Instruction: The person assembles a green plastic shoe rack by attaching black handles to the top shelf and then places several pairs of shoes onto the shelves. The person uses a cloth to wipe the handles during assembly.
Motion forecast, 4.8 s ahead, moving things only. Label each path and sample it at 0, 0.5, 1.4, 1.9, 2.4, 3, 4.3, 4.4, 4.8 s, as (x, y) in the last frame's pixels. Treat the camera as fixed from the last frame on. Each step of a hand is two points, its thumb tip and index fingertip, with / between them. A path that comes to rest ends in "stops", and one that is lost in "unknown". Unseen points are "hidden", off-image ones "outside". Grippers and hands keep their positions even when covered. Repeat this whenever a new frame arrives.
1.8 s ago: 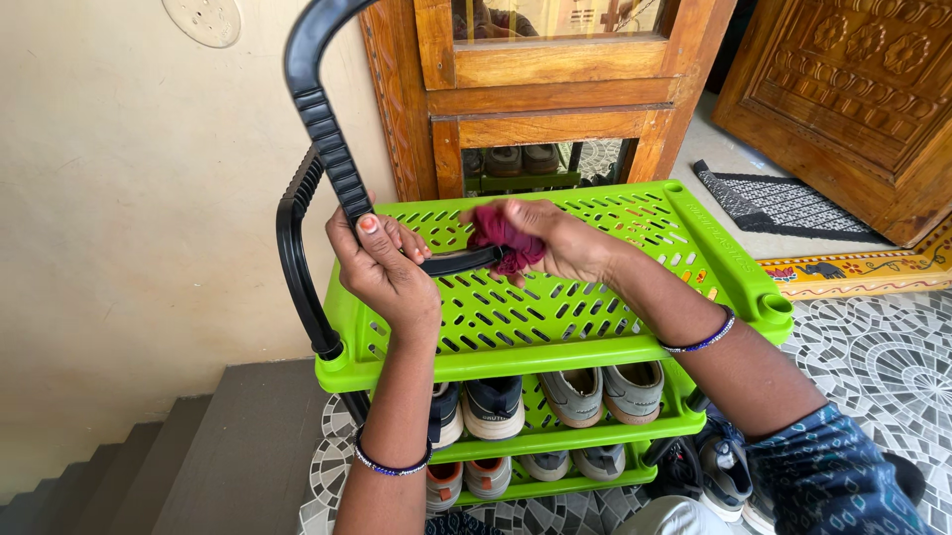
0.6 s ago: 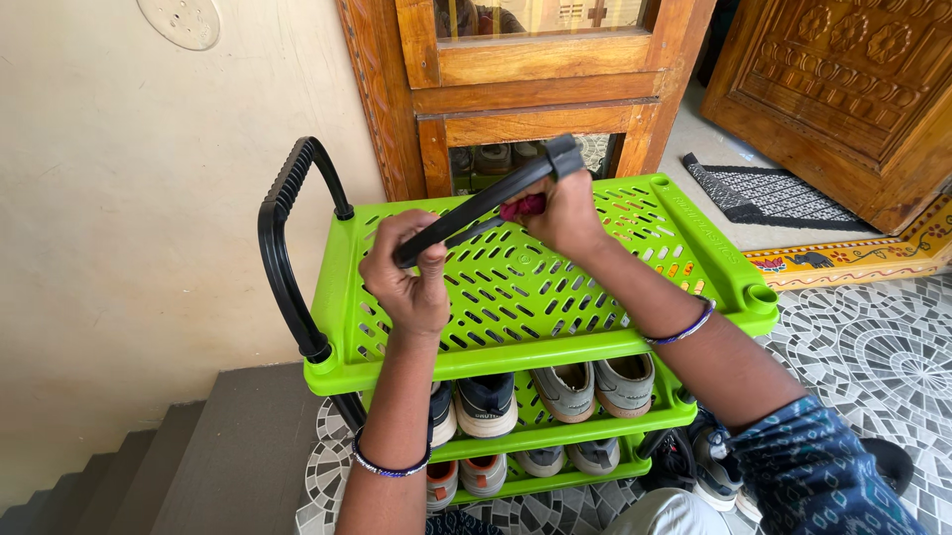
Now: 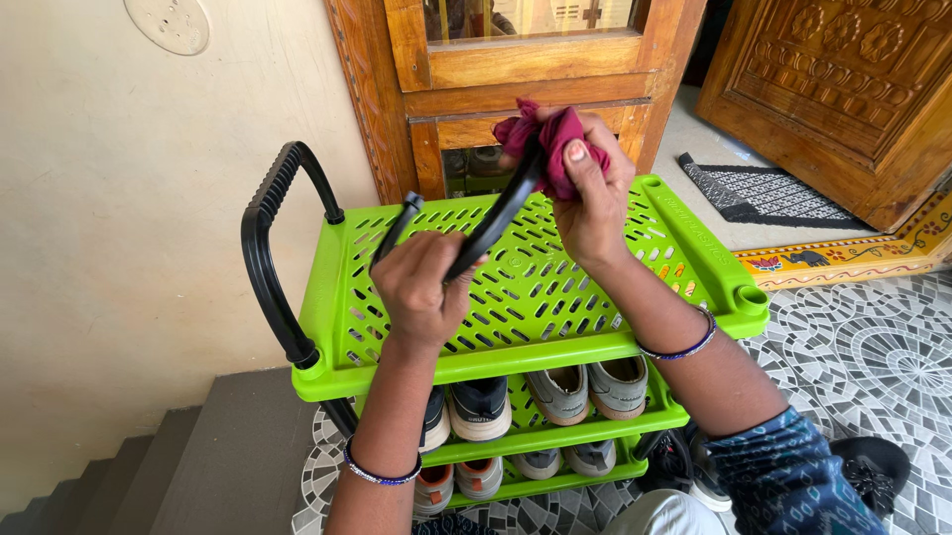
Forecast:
black plastic U-shaped handle: (458, 259) (457, 271) (407, 275) (421, 278) (456, 272) (417, 280) (380, 256) (400, 252) (375, 184)
maroon cloth: (553, 146) (574, 189) (510, 251) (489, 249) (483, 263) (574, 189) (543, 193) stops
left hand: (486, 247)/(465, 244) (488, 257)/(465, 248) (477, 270)/(470, 260) (462, 290)/(433, 251) (518, 311)/(467, 243) (443, 281)/(432, 260) (357, 259)/(372, 233) (409, 238)/(387, 208) (466, 220)/(425, 191)
right hand: (580, 143)/(552, 117) (566, 134)/(555, 160) (498, 245)/(496, 232) (487, 274)/(480, 251) (473, 285)/(474, 260) (553, 213)/(561, 161) (518, 190)/(511, 190) (519, 183)/(514, 186) (519, 166)/(521, 181)

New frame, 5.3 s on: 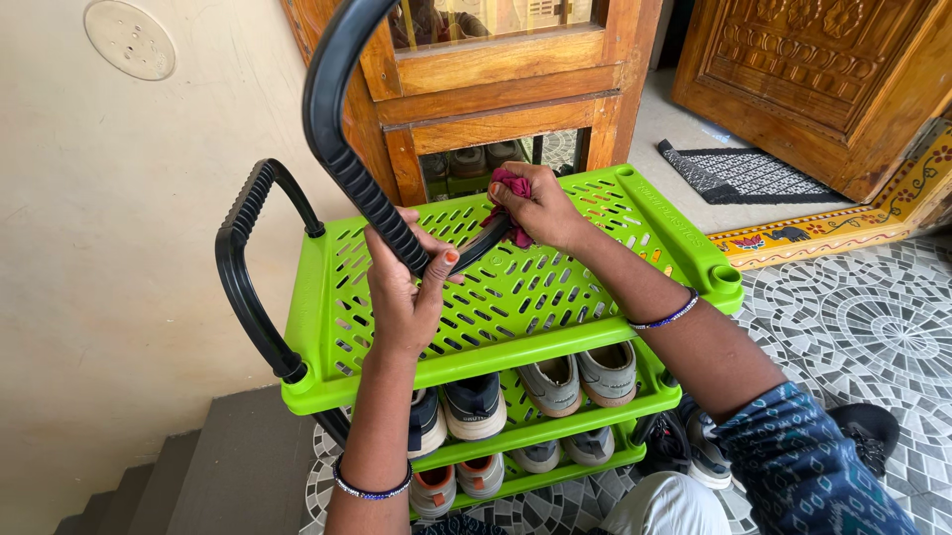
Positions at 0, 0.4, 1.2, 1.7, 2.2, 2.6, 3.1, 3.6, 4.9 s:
black plastic U-shaped handle: (372, 204) (490, 220) (462, 223) (452, 229) (472, 208) (525, 235) (516, 238) (488, 227) (530, 268)
maroon cloth: (510, 202) (583, 147) (560, 191) (570, 201) (582, 213) (524, 290) hidden hidden (373, 316)
left hand: (453, 245)/(418, 213) (452, 260)/(452, 228) (423, 254)/(425, 236) (416, 241)/(414, 236) (431, 260)/(435, 230) (454, 268)/(474, 243) (448, 270)/(466, 248) (421, 259)/(437, 238) (453, 269)/(463, 246)
right hand: (492, 188)/(496, 198) (554, 154)/(563, 143) (536, 204)/(566, 155) (426, 333)/(410, 307) (573, 230)/(576, 185) (531, 319)/(505, 270) (601, 199)/(604, 168) (439, 331)/(432, 312) (424, 345)/(404, 330)

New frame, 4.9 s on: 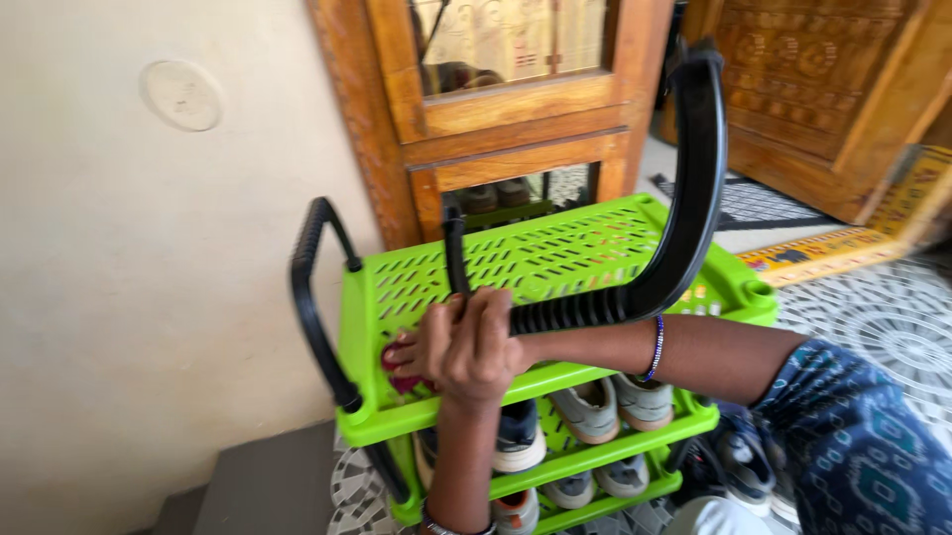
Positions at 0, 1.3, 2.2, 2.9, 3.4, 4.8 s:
black plastic U-shaped handle: (562, 312) (569, 295) (626, 271) (647, 292) (663, 310) (751, 145)
maroon cloth: (399, 366) (701, 310) (619, 217) (680, 478) stops
left hand: (489, 316)/(497, 293) (506, 302)/(524, 294) (572, 304)/(585, 287) (583, 314)/(603, 299) (590, 325)/(612, 307) (699, 303)/(696, 269)
right hand: (450, 393)/(429, 378) (738, 292)/(727, 298) (642, 241)/(626, 218) outside/(666, 534) outside (786, 188)/(778, 221)

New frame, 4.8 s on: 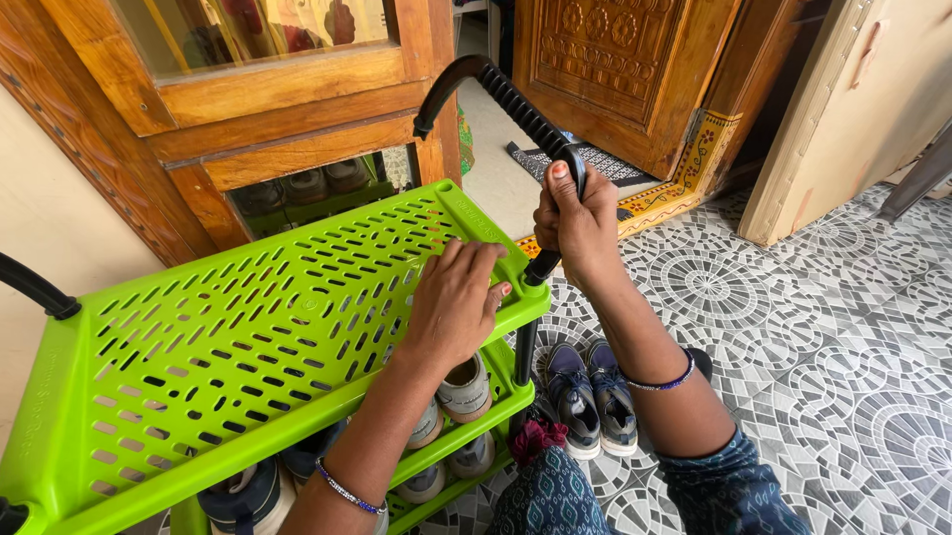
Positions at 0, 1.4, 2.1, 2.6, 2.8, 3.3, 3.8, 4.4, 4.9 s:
black plastic U-shaped handle: (521, 110) (490, 148) (542, 163) (539, 165) (537, 161) (496, 143) (495, 156) (502, 149) (489, 155)
left hand: (504, 287)/(497, 251) (469, 281)/(466, 266) (463, 159)/(449, 156) (454, 168)/(442, 168) (451, 169)/(442, 170) (474, 142)/(469, 148) (476, 108)/(483, 116) (457, 107)/(469, 112) (459, 112)/(469, 134)
right hand: (560, 158)/(559, 194) (523, 191)/(538, 232) (520, 197)/(535, 239) (519, 203)/(539, 242) (520, 198)/(539, 242) (517, 204)/(537, 247) (519, 217)/(531, 253) (558, 136)/(572, 137) unknown

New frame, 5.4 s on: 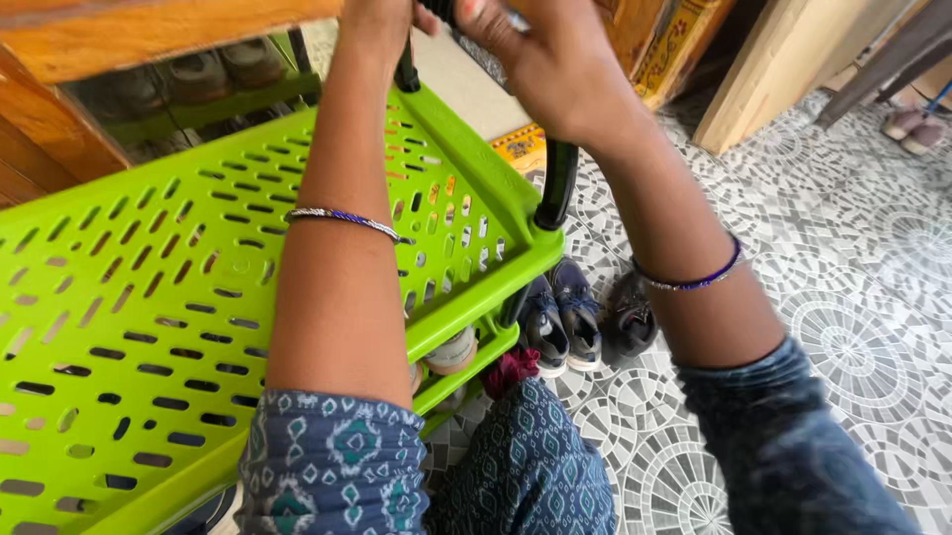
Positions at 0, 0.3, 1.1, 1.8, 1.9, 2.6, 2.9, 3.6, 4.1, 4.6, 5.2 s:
black plastic U-shaped handle: (469, 27) (486, 46) (488, 40) (492, 15) (504, 19) (478, 27) (485, 29) (509, 47) (502, 37) (525, 41) (541, 52)
left hand: outside/(442, 10) outside/(430, 13) (448, 33)/(443, 35) (434, 104)/(389, 68) (433, 105)/(392, 69) (426, 126)/(396, 109) (428, 124)/(394, 113) (405, 111)/(396, 127) (400, 110)/(396, 126) outside outside
right hand: (489, 32)/outside (556, 153)/(554, 199) (562, 146)/(561, 201) (552, 137)/(549, 199) (555, 147)/(553, 208) (410, 38)/(382, 54) (399, 18)/(403, 53) (399, 11)/(420, 55) (388, 21)/(412, 58) (410, 20)/(431, 55) (433, 11)/outside

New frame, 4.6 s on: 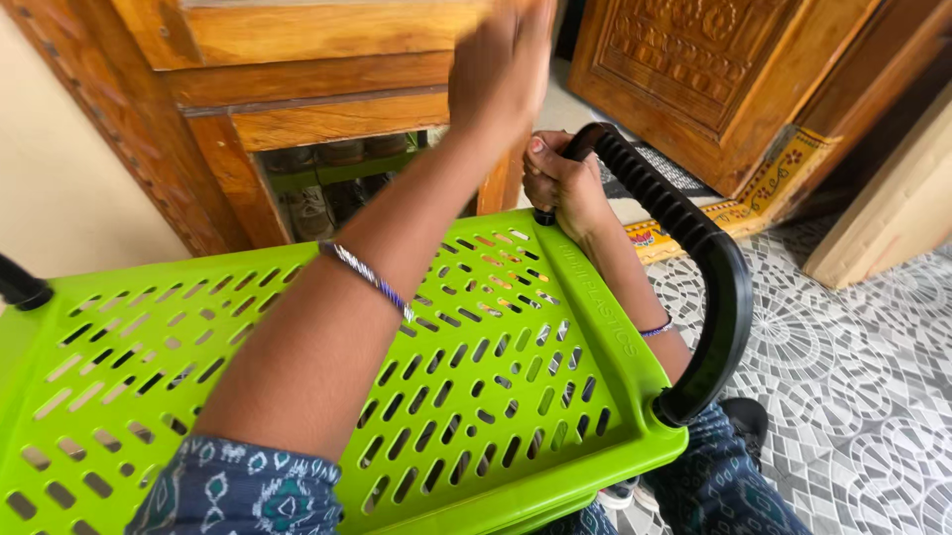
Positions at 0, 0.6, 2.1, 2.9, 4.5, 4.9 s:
black plastic U-shaped handle: (654, 193) (661, 192) (649, 178) (669, 338) stops
left hand: (548, 7)/(531, 56) (696, 74)/(645, 34) (536, 209)/(515, 201) outside/(299, 503) unknown
right hand: (532, 142)/(545, 173) (553, 131)/(539, 112) (529, 168)/(531, 162) (686, 394)/(670, 361) (664, 377)/(644, 334) (675, 365)/(669, 317)

